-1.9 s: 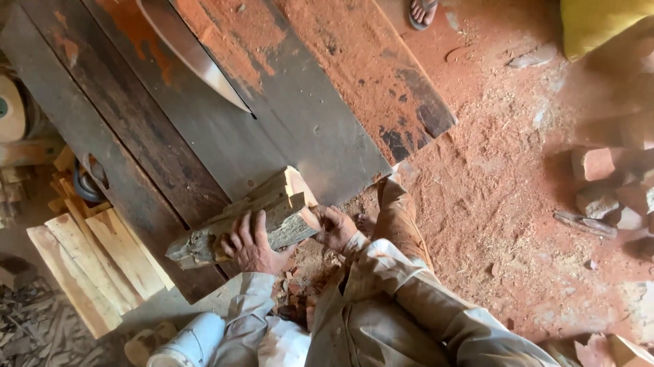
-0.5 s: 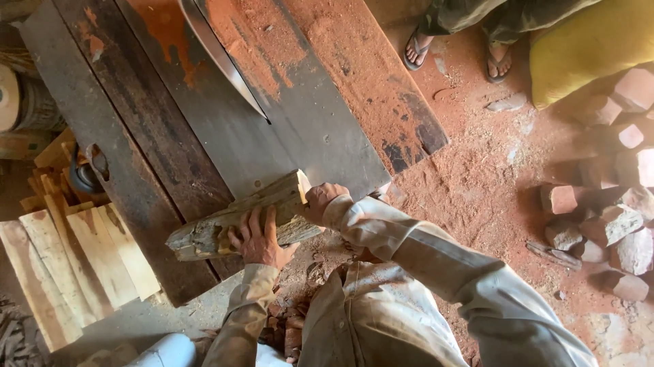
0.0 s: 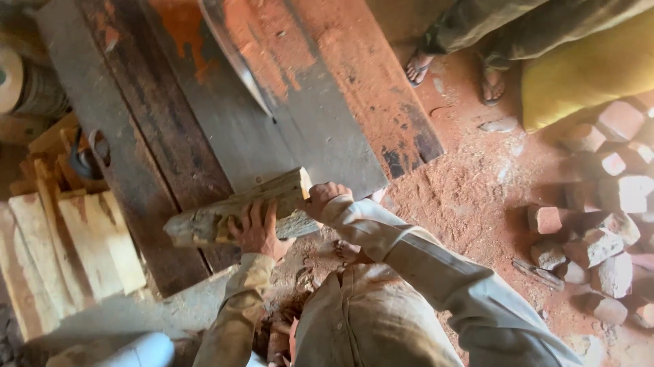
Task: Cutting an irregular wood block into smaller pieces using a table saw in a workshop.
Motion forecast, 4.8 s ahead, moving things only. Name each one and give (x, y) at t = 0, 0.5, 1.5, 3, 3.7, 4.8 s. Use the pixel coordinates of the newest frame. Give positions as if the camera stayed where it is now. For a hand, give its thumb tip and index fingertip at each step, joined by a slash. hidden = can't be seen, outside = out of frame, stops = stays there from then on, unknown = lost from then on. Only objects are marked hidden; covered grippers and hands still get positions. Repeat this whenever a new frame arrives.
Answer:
rough bark-covered wood block: (243, 211) (249, 219) (257, 304) (283, 285) (287, 290) (307, 209)
left hand: (289, 243)/(273, 204) (200, 213)/(168, 215) (215, 323)/(224, 310) (241, 278)/(263, 254) (243, 283)/(259, 264) (259, 228)/(235, 235)
right hand: (294, 205)/(311, 206) (338, 218)/(330, 204) (297, 300)/(277, 264) (305, 327)/(291, 303) (299, 338)/(308, 312) (384, 192)/(381, 192)

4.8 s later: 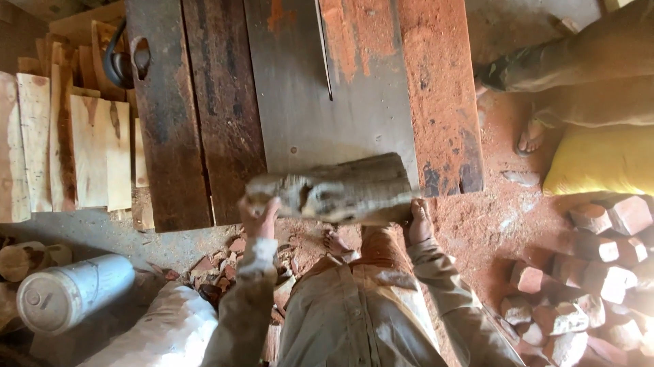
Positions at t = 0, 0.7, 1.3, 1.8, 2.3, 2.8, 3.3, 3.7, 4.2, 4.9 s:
rough bark-covered wood block: (332, 193) (323, 189) (328, 188) (330, 188) (342, 210) (296, 196) (296, 189) (309, 163) (309, 142) (309, 129)
left hand: (279, 194)/(251, 191) (260, 183)/(236, 189) (256, 186)/(236, 188) (264, 190)/(250, 185) (261, 224)/(272, 233) (302, 283)/(259, 262) (313, 256)/(289, 227) (328, 225)/(302, 198) (340, 194)/(301, 180) (338, 184)/(296, 174)
right hand: (412, 205)/(409, 204) (441, 203)/(437, 191) (392, 187)/(398, 195) (395, 199)/(407, 186) (375, 222)/(364, 232) (330, 200)/(305, 210) (314, 233)/(318, 220) (322, 215)/(330, 203) (329, 185)/(341, 189) (327, 175)/(335, 184)

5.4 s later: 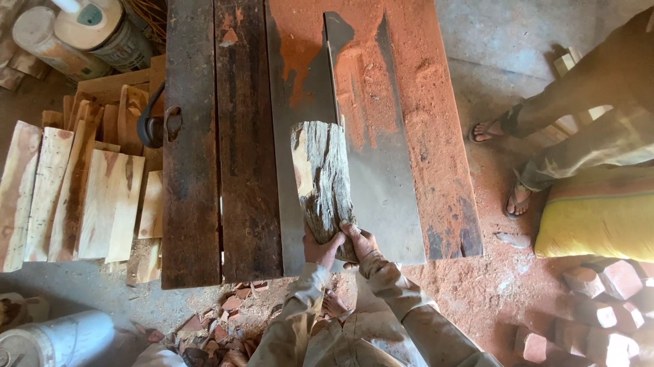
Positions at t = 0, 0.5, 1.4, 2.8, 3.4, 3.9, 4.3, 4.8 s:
rough bark-covered wood block: (322, 180) (320, 166) (317, 147) (322, 286) (310, 290) (338, 241) (331, 219) (327, 197)
left hand: (347, 231)/(304, 220) (349, 210)/(306, 200) (342, 189)/(300, 182) (328, 347)/(308, 318) (298, 360)/(298, 330) (274, 271)/(286, 275) (278, 208)/(251, 212) (293, 199)/(254, 172)
right hand: (340, 222)/(344, 235) (338, 206)/(342, 220) (340, 194)/(335, 214) (358, 266)/(342, 251) (432, 353)/(449, 329) (393, 222)/(403, 210) (387, 232)/(402, 220) (382, 221)/(400, 196)

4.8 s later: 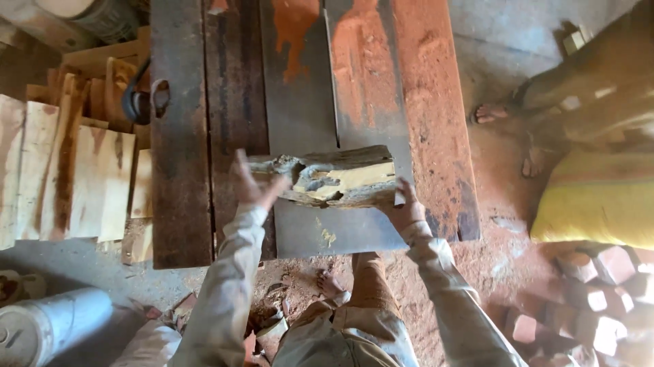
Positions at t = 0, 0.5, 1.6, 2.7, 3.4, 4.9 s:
rough bark-covered wood block: (322, 178) (318, 171) (323, 164) (330, 163) (328, 159) (325, 139)
left hand: (286, 180)/(245, 152) (297, 196)/(289, 155) (301, 189)/(284, 144) (303, 186)/(287, 145) (304, 185)/(289, 141) (305, 164)/(287, 119)
right hand: (377, 204)/(397, 178) (369, 204)/(376, 155) (374, 197)/(386, 145) (378, 192)/(406, 159) (374, 196)/(370, 144) (375, 171)/(369, 119)

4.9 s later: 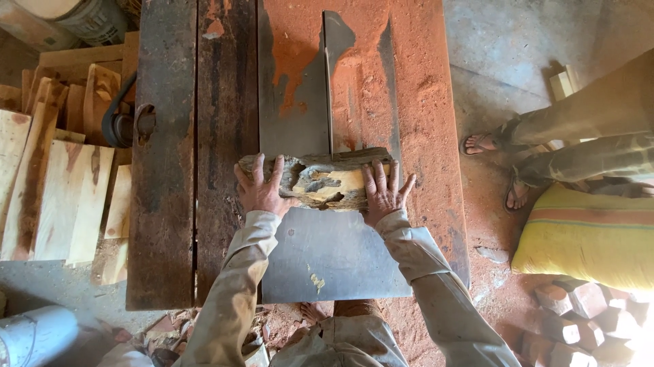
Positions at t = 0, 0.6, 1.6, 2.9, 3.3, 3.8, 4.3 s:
rough bark-covered wood block: (319, 180) (319, 171) (319, 152) (321, 126) (355, 123) (399, 229) (388, 247)
knotty tapered wood piece: hidden hidden hidden hidden (291, 131) (242, 207) (219, 254)
left hand: (297, 203)/(281, 158) (296, 193)/(281, 147) (295, 175)/(282, 126) (291, 149)/(275, 102) (270, 157)/(267, 103) (234, 240)/(198, 212) (306, 307)/(291, 286)
right hand: (368, 214)/(365, 165) (367, 205)/(365, 155) (365, 189)/(364, 136) (361, 159)/(360, 109) (368, 154)/(359, 105) (409, 253)/(402, 221) (406, 265)/(431, 234)

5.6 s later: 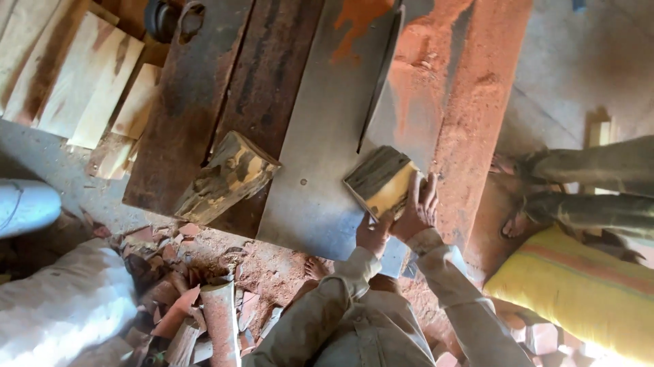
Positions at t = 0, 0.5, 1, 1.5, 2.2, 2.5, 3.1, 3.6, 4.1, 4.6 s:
rough bark-covered wood block: (381, 182) (387, 173) (388, 163) (388, 156) (388, 148) (390, 146) (390, 142) (392, 135) (401, 115) (385, 230)
left hand: (393, 214)/(369, 212) (394, 188)/(372, 200) (391, 186)/(373, 197) (393, 179)/(373, 190) (392, 172)/(373, 184) (393, 169)/(374, 182) (393, 165)/(374, 178) (394, 158)/(374, 172) (396, 132)/(383, 144) (397, 264)/(381, 262)
right hand: (389, 222)/(417, 174) (388, 200)/(421, 161) (388, 191)/(420, 151) (389, 183)/(421, 143) (388, 174)/(423, 137) (389, 171)/(423, 134) (390, 166)/(424, 129) (392, 159)/(426, 123) (392, 137)/(434, 106) (412, 269)/(401, 214)

